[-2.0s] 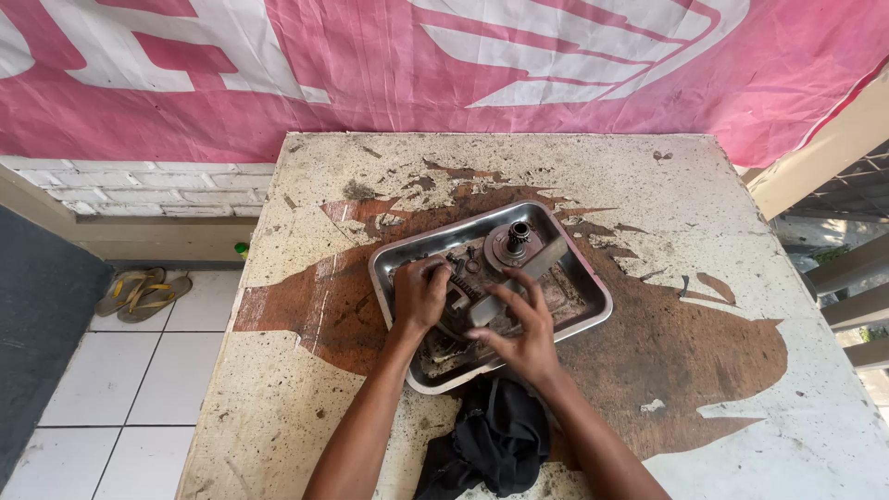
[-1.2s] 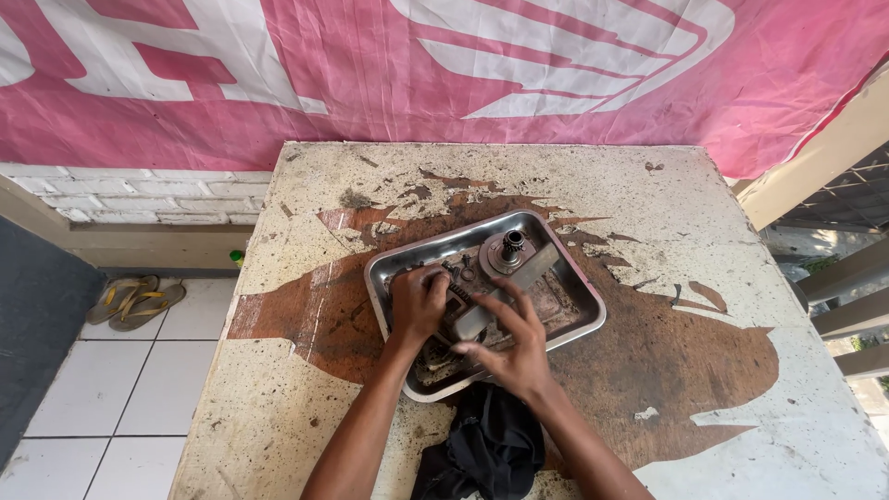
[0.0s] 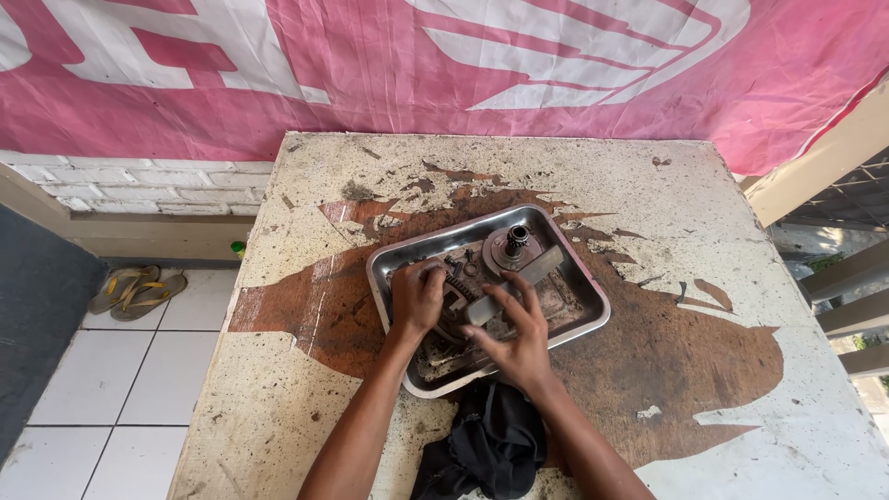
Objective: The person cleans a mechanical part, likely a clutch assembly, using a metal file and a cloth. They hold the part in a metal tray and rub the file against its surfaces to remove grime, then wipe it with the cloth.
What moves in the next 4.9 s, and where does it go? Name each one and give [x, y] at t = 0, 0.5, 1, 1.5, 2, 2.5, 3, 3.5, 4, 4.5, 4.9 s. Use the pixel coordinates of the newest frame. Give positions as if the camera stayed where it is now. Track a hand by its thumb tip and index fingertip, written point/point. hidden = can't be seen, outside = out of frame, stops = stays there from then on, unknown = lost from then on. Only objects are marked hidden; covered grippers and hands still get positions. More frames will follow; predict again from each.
right hand: [461, 328]/[482, 285] [472, 322]/[492, 280] [465, 330]/[486, 287] [475, 320]/[497, 280] [474, 316]/[496, 277] [473, 328]/[488, 290] [472, 328]/[488, 289] [477, 320]/[491, 282] [468, 324]/[484, 283] [480, 313]/[495, 278] [464, 323]/[482, 280]

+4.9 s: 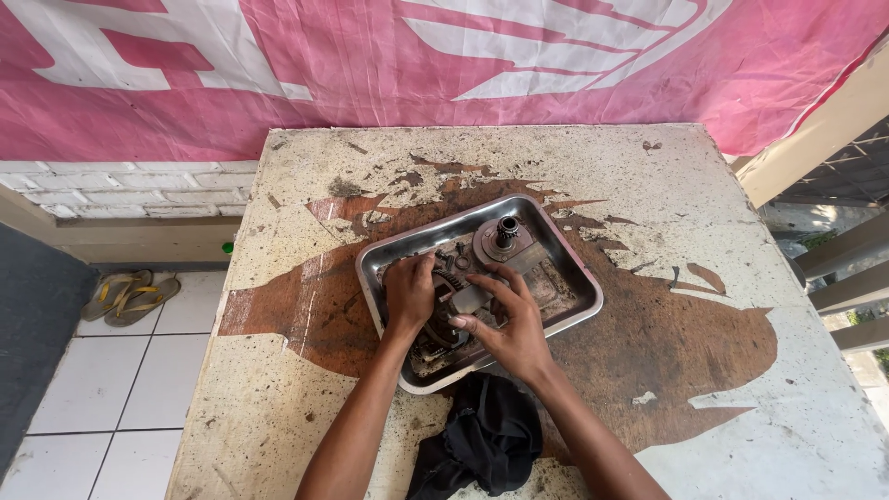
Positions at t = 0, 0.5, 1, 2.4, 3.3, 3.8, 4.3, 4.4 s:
flat metal file: [499, 278] [515, 266] [506, 268] [513, 276] [509, 272] [502, 278] [513, 273] [491, 286]
right hand: [451, 319]/[468, 275] [467, 302]/[480, 264] [461, 311]/[472, 267] [471, 315]/[480, 273] [467, 319]/[476, 277] [455, 333]/[465, 286] [453, 327]/[469, 281] [443, 348]/[452, 295]

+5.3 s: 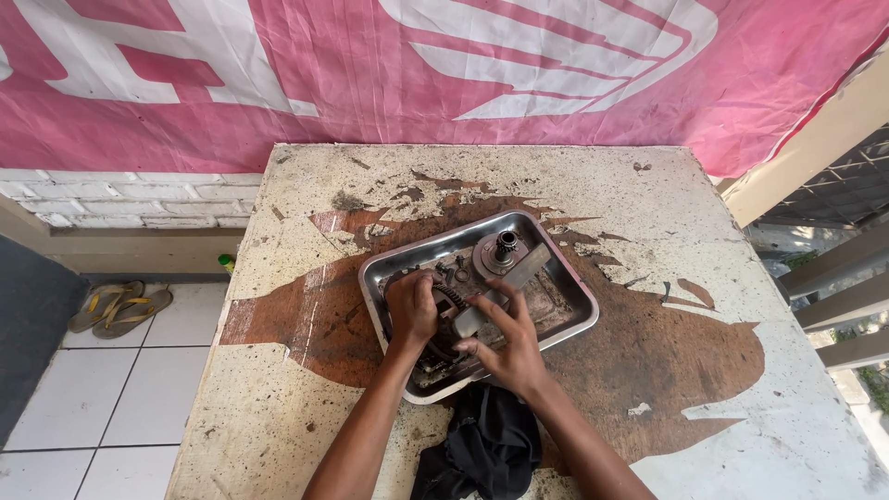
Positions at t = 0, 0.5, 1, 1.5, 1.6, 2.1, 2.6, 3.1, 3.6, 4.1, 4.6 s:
left hand: [422, 277]/[442, 284] [420, 279]/[440, 285] [440, 285]/[444, 291] [445, 288]/[447, 292] [443, 285]/[447, 290] [445, 285]/[447, 290] [440, 283]/[447, 290] [436, 282]/[447, 287] [433, 284]/[444, 290] [421, 281]/[434, 286] [413, 279]/[419, 298]
right hand: [453, 344]/[466, 297] [444, 358]/[456, 308] [440, 357]/[452, 309] [445, 351]/[458, 308] [451, 346]/[465, 302] [440, 360]/[450, 317] [451, 340]/[464, 297] [458, 321]/[471, 286] [466, 322]/[477, 286] [458, 326]/[471, 288] [445, 344]/[459, 302]

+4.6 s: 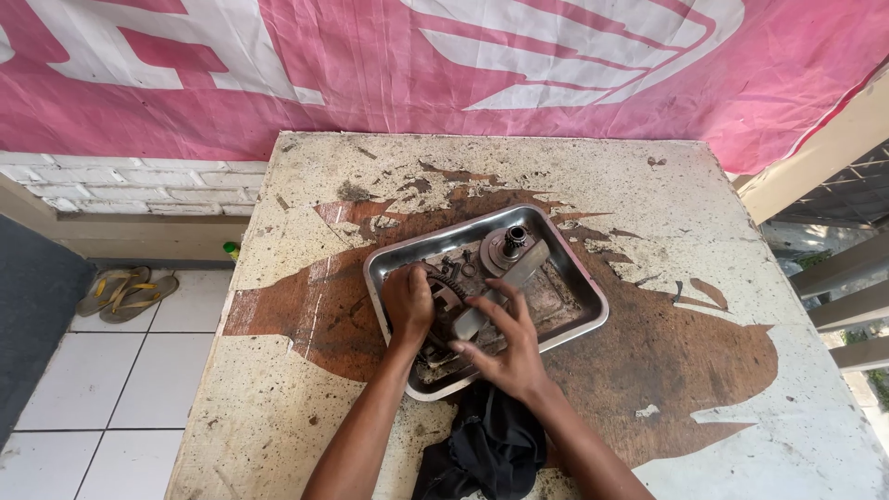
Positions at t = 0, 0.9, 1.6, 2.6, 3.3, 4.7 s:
flat metal file: [501, 289] [495, 290] [571, 261] [564, 304] [553, 324] [556, 321]
left hand: [418, 274]/[424, 293] [410, 269]/[420, 289] [438, 261]/[439, 288] [451, 271]/[436, 271] [484, 282]/[465, 275] [475, 280]/[481, 274]
right hand: [451, 342]/[465, 299] [448, 348]/[457, 301] [506, 306]/[526, 272] [518, 307]/[516, 280] [496, 336]/[487, 319] [500, 321]/[488, 310]

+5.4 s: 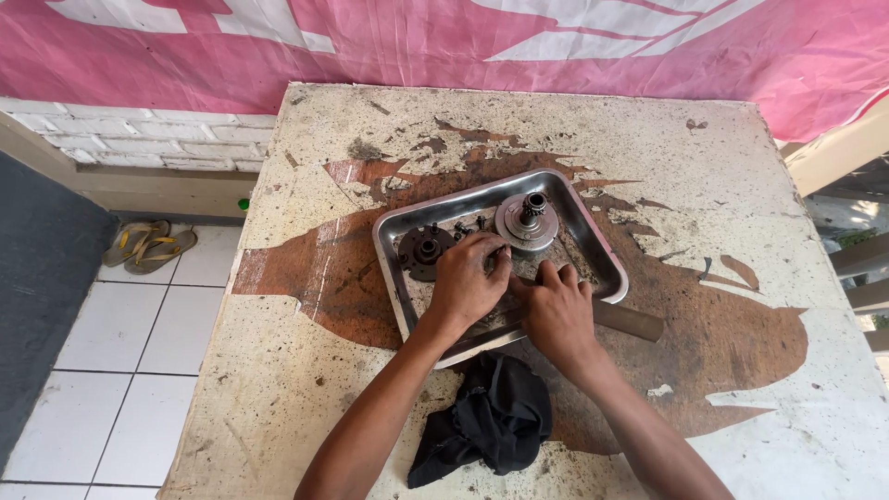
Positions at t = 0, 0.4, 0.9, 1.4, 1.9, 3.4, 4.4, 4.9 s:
flat metal file: [583, 306] [596, 300] [585, 292] [587, 284] [571, 305] [575, 318] [584, 322] [577, 317]
right hand: [522, 298]/[515, 290] [532, 295]/[524, 284] [521, 292]/[512, 290] [524, 290]/[516, 282] [511, 313]/[499, 303] [517, 307]/[502, 288] stops

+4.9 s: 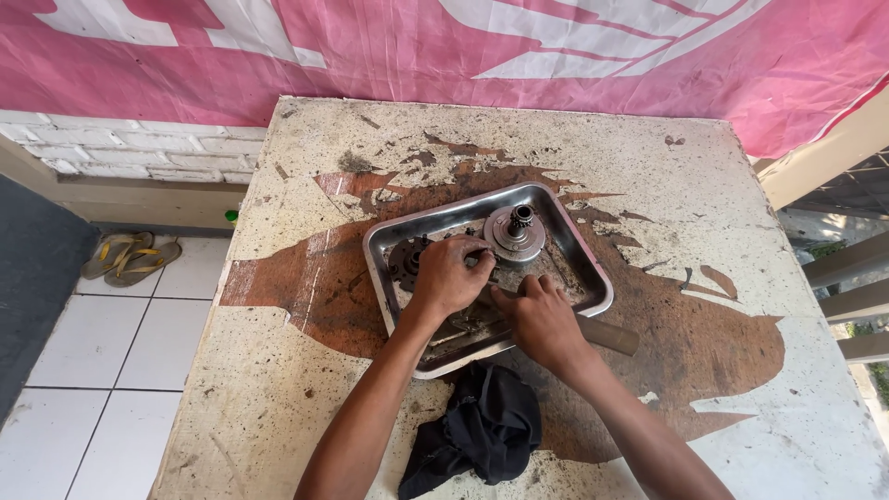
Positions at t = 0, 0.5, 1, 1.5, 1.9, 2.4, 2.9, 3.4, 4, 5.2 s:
left hand: [487, 256]/[494, 251] [484, 255]/[492, 249] [487, 257]/[493, 248] [478, 253]/[486, 245] [484, 258]/[492, 252] [480, 256]/[489, 249] [479, 252]/[486, 245] [479, 252]/[487, 245] [485, 254]/[492, 246] [472, 240]/[478, 259]

